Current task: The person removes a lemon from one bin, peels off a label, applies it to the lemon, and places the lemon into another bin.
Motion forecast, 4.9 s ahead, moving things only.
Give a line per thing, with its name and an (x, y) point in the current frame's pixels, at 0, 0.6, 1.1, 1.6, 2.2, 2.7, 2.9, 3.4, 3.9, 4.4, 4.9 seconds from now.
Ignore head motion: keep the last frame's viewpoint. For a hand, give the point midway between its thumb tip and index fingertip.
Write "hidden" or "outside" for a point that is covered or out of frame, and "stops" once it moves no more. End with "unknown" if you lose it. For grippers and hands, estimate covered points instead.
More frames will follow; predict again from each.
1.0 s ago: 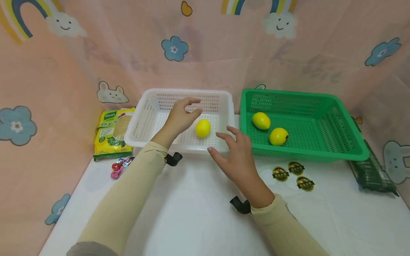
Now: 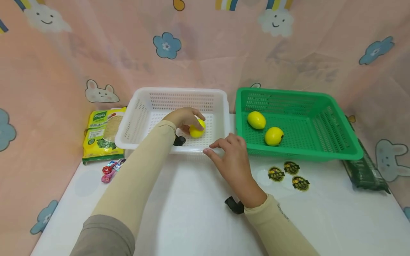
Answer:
yellow lemon: (197, 128) (197, 99) (189, 168) (194, 182) stops
white sticker backing sheet: (272, 185) (272, 185) (272, 185) (272, 185) (272, 185) (272, 185) (275, 183) (271, 184) (269, 188) (265, 189) (269, 188)
left hand: (210, 125) (206, 94) (200, 161) (205, 176) (207, 174) (273, 177) (277, 173) (269, 173) (268, 174) (270, 178) (271, 177)
right hand: (214, 151) (214, 151) (215, 148) (214, 148) (276, 161) (295, 170) (292, 171) (289, 170) (288, 173) (281, 175) (288, 178)

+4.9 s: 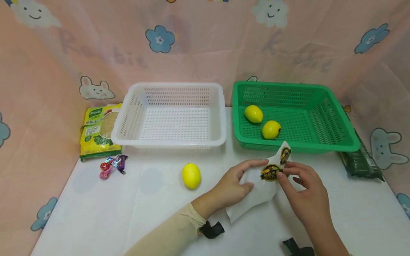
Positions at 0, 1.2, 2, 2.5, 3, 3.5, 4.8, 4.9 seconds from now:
yellow lemon: (192, 176) (192, 176) (203, 165) (220, 162) (221, 169) (228, 176) (230, 172) (229, 169)
round black and gold sticker: (271, 173) (273, 169) (247, 167) (233, 162) (223, 169) (226, 175) (230, 169) (231, 169)
white sticker backing sheet: (260, 186) (274, 204) stops
left hand: (266, 172) (211, 169) (213, 169) (228, 164) (218, 162) (223, 168) (230, 162) (233, 164)
right hand: (284, 172) (287, 170) (259, 166) (248, 161) (242, 164) (229, 167) (238, 162) (236, 161)

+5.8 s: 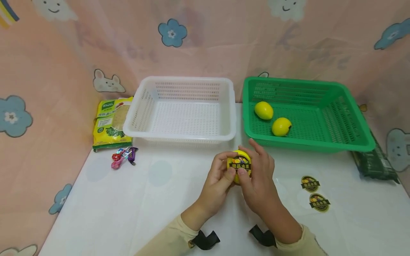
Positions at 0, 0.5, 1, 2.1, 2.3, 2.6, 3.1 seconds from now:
yellow lemon: (240, 166) (238, 168) (239, 167) (232, 161) (234, 158) (249, 133) (268, 115)
round black and gold sticker: (239, 164) (239, 166) (239, 164) (232, 158) (235, 154) (252, 129) hidden
left hand: (241, 159) (242, 161) (243, 161) (236, 154) (239, 150) (256, 125) (285, 112)
right hand: (245, 157) (247, 157) (245, 158) (332, 136) (332, 141) (330, 144) (329, 144)

